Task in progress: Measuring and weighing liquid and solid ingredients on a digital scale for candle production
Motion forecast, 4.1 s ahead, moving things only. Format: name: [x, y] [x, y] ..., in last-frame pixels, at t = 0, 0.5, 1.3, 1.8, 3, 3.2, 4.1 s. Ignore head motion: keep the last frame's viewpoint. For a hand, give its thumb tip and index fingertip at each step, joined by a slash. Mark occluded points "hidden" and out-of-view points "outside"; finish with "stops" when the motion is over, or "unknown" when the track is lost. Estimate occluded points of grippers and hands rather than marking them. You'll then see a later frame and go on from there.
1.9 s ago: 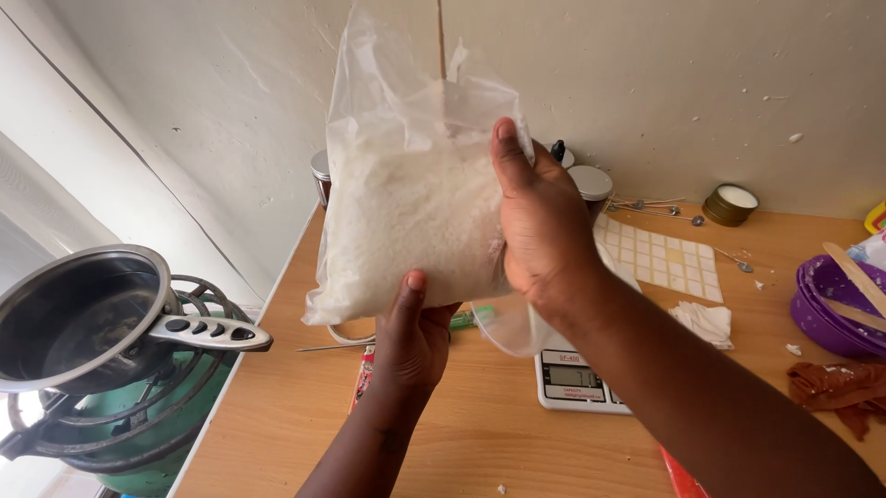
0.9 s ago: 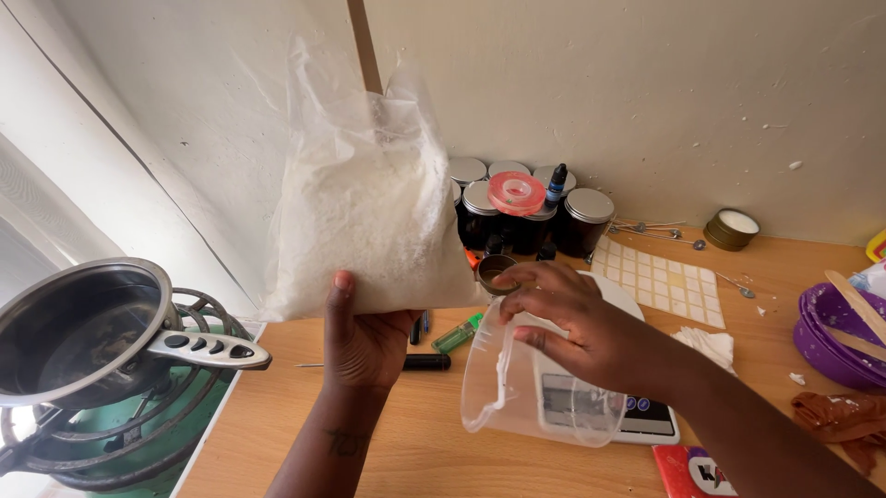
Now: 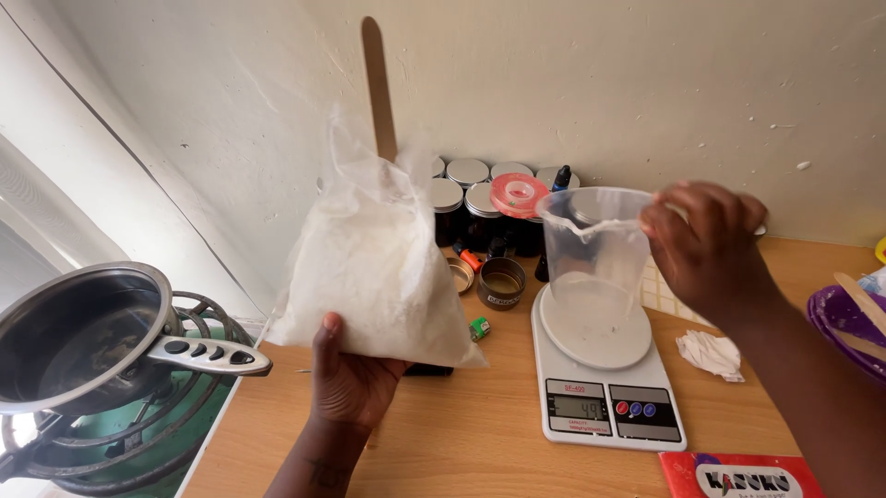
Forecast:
clear plastic bag of white wax: [371, 270] [404, 281] [405, 300] [421, 318] [430, 301] [432, 308] [458, 330]
flat wooden stick: [379, 94] [441, 128] [455, 149] [518, 192] [551, 226] [548, 234] [585, 289]
clear plastic measuring jug: [597, 263] [612, 277] stops
left hand: [333, 319]/[355, 273] [364, 321]/[381, 282] [346, 323]/[365, 281] [350, 324]/[400, 273] [342, 314]/[390, 278] [339, 317]/[396, 281] [371, 322]/[427, 293]
right hand: [656, 226]/[651, 220] [677, 311]/[706, 290] [729, 294]/[774, 268] [616, 211]/[627, 174] [560, 281]/[558, 202] [567, 269]/[550, 218] [538, 283]/[542, 248]

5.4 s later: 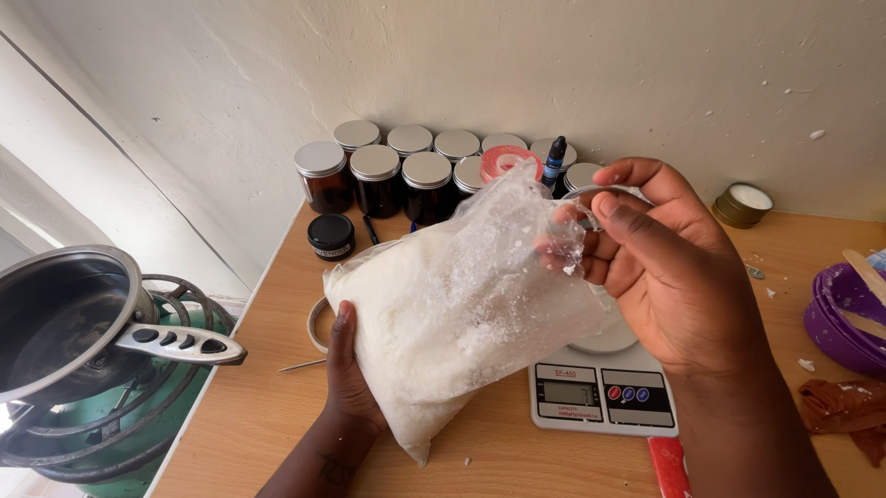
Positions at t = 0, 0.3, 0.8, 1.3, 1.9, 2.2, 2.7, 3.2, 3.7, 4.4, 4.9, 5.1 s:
clear plastic bag of white wax: [454, 307] [447, 301] [439, 300] [417, 288] [438, 295] [417, 280] [444, 304] stops
flat wooden stick: hidden [583, 234] [589, 233] [573, 225] [579, 227] [575, 227] [574, 225] [567, 232] [591, 212] [631, 193] [767, 173] [760, 178]
left hand: [344, 307]/[406, 276] [343, 306]/[403, 274] [335, 308]/[398, 273] [316, 303]/[379, 256] [333, 308]/[398, 269] [312, 304]/[375, 260] [343, 306]/[406, 275] [340, 312]/[407, 281] [339, 309]/[398, 278] stops
right hand: [604, 209]/[599, 184] [589, 227]/[581, 177] [697, 155]/[697, 140] [612, 191]/[606, 164] [625, 166]/[589, 182] [629, 164]/[590, 180] [634, 170]/[603, 191] [615, 178]/[587, 203] [658, 162]/[638, 175] [736, 139]/[717, 150] outside/[870, 135] [881, 132]/[846, 127]

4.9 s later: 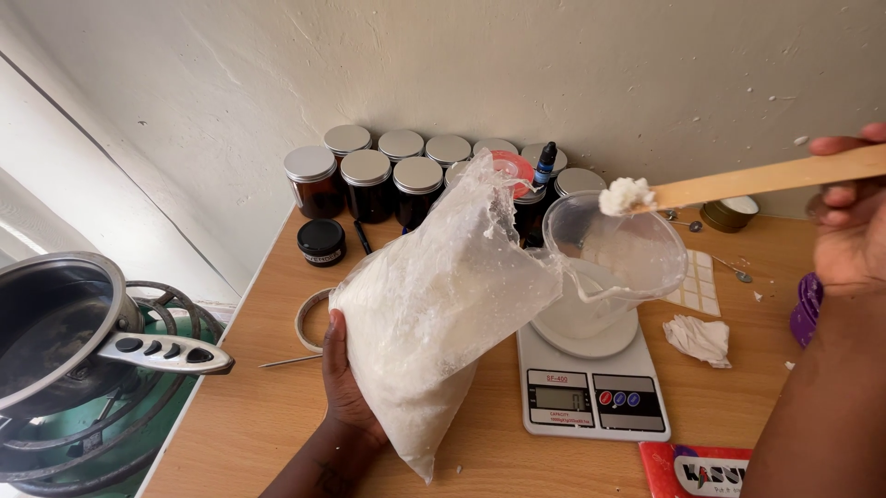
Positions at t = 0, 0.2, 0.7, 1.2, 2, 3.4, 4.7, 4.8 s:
flat wooden stick: [755, 180] [748, 185] [689, 208] [746, 177] [576, 243] [579, 211] [668, 182] [681, 179]
right hand: [880, 143]/[853, 143] [864, 141]/[831, 135] [731, 156]/[706, 183] outside/[853, 140] [624, 181]/[605, 206] [663, 173]/[644, 181] [770, 148]/[753, 154] [783, 146]/[769, 151]

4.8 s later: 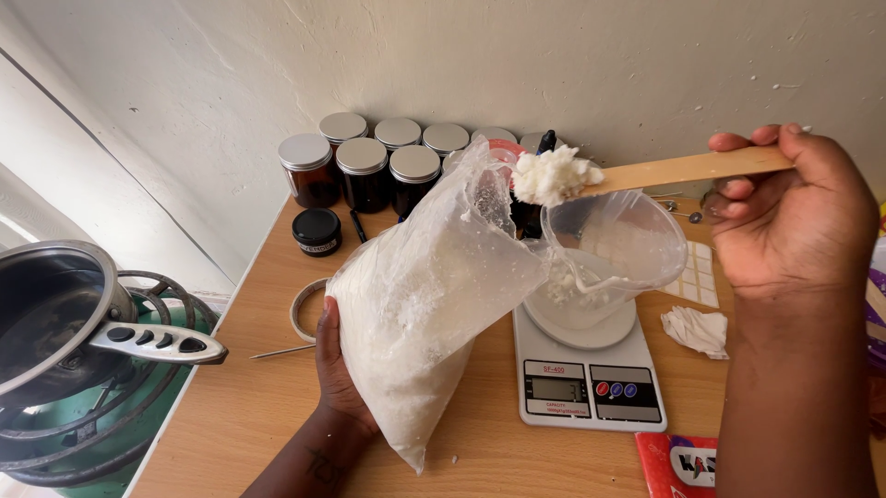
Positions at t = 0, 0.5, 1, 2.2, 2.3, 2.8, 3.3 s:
flat wooden stick: [678, 169] [767, 162] [657, 208] [680, 178] [652, 186] [565, 214] [558, 215]
right hand: [784, 135]/[769, 140] outside/[859, 138] [672, 159]/[658, 164] [855, 113]/[809, 123] [785, 114]/[758, 128] [617, 165]/[588, 180] [602, 171]/[578, 190]

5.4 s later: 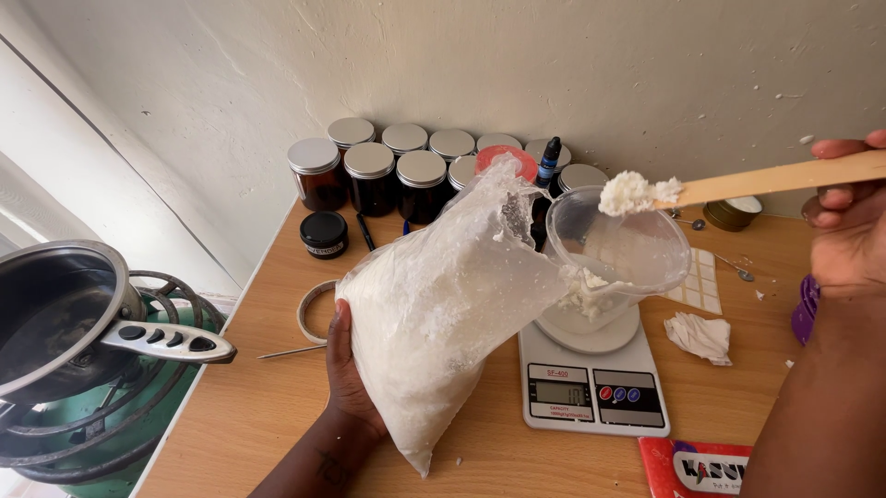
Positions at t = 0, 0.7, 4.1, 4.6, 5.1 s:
flat wooden stick: [759, 180] [661, 218] [614, 201] [627, 200] [723, 175]
right hand: outside/[871, 145] [688, 182]/[663, 200] [715, 158]/[697, 166] [732, 155]/[715, 164] [839, 147]/[823, 152]

